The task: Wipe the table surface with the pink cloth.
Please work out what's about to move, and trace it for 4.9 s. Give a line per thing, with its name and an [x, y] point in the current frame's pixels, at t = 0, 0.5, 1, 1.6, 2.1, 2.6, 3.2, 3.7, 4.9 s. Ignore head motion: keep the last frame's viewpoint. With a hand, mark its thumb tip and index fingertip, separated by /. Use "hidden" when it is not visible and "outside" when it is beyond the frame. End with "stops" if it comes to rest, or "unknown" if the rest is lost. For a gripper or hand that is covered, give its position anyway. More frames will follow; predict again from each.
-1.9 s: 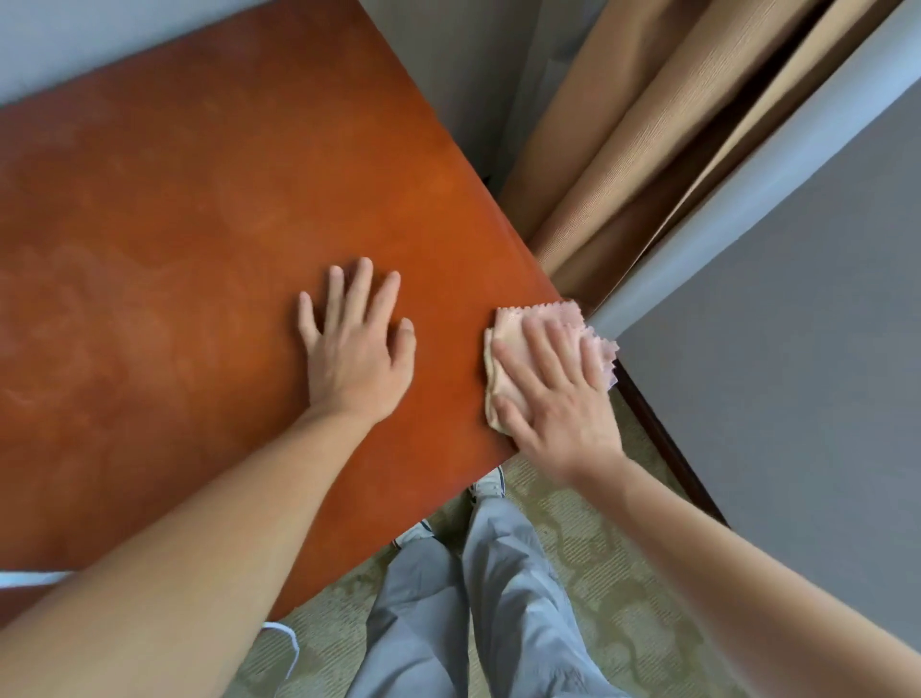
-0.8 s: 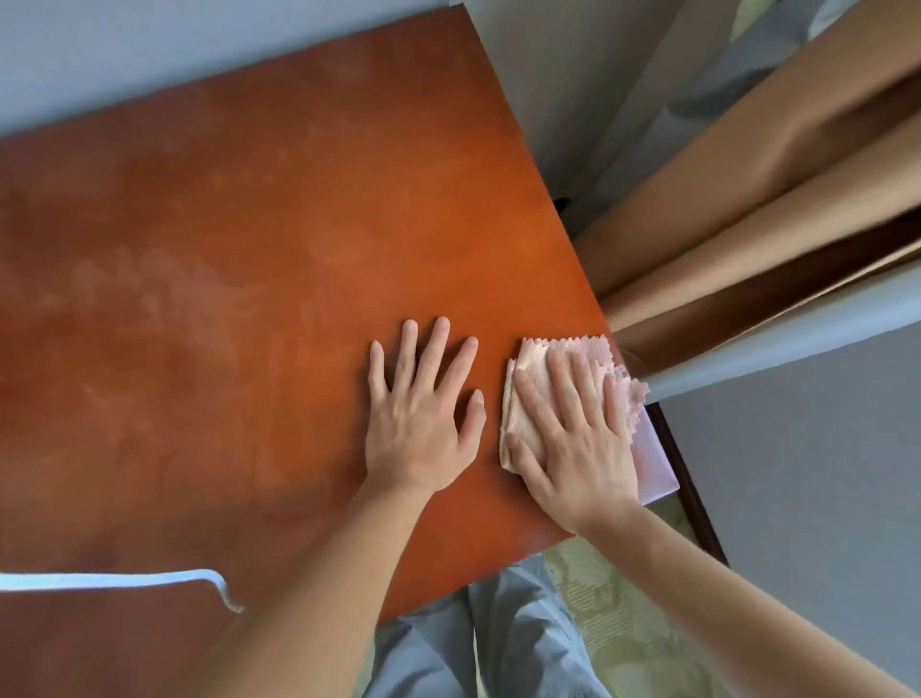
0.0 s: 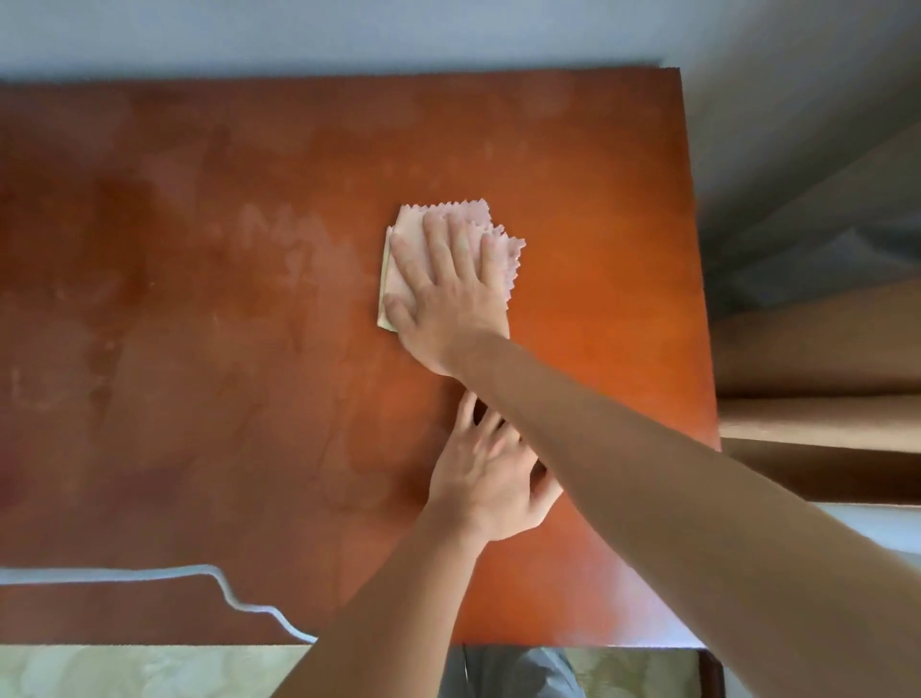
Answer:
pink cloth with zigzag edges: [448, 266] [490, 263] [626, 352] [623, 511] [380, 539] [267, 471] [150, 527] [125, 365] [91, 226]
left hand: [555, 457]/[557, 395] [551, 450]/[557, 387] [553, 455]/[556, 407] [542, 480]/[546, 432] [302, 552]/[320, 488] [131, 526]/[130, 470] [55, 519]/[56, 463] [42, 435]/[42, 391] [43, 433]/[35, 392]
right hand: [395, 290]/[401, 230] [439, 292]/[436, 233] [577, 372]/[578, 314] [561, 537]/[580, 464] [318, 593]/[333, 511] [211, 509]/[228, 436] [95, 570]/[114, 495] [76, 404]/[96, 334] [43, 266]/[48, 209]

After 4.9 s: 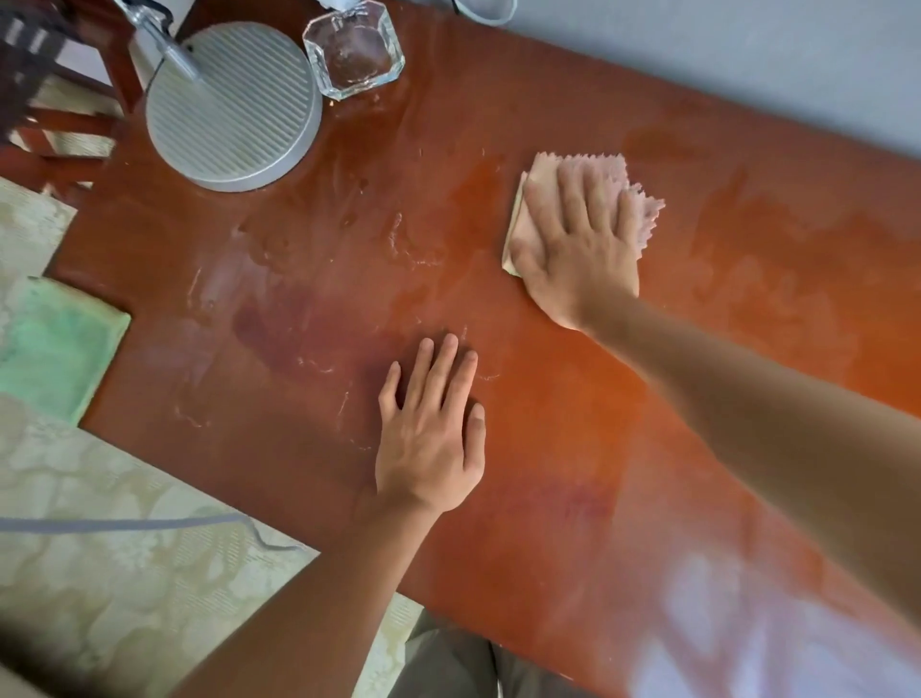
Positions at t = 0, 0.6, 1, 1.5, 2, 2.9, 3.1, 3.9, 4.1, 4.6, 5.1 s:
pink cloth with zigzag edges: [580, 216] [452, 416] [384, 451] [414, 211] [349, 399] [237, 366] [210, 399] [256, 388] [341, 449] [440, 286] [503, 124]
left hand: [471, 401]/[461, 353] [373, 390]/[379, 352] [319, 372]/[330, 326] [309, 357]/[320, 317] [301, 359]/[320, 315] [202, 349]/[224, 326] [186, 390]/[218, 368] [220, 453]/[241, 398] [306, 516]/[333, 456] [417, 303]/[421, 237] [483, 99]/[489, 80]
right hand: [521, 237]/[536, 180] [393, 454]/[405, 385] [323, 479]/[346, 417] [364, 221]/[389, 170] [283, 418]/[324, 363] [195, 405]/[223, 334] [169, 435]/[200, 365] [240, 417]/[239, 352] [319, 465]/[332, 401] [400, 308]/[434, 245] [448, 147]/[480, 91]

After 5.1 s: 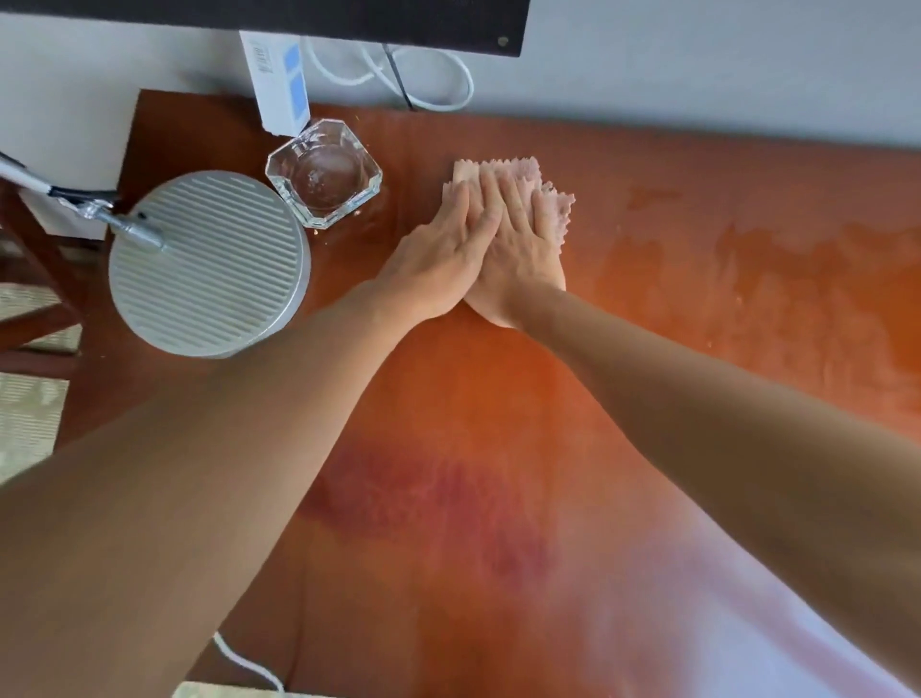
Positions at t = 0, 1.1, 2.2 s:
pink cloth with zigzag edges: [505, 213] [296, 424] [126, 447]
left hand: [493, 204]/[480, 176] [241, 458]/[248, 386] [87, 480]/[82, 403]
right hand: [452, 246]/[465, 182] [247, 454]/[272, 383] [88, 482]/[94, 408]

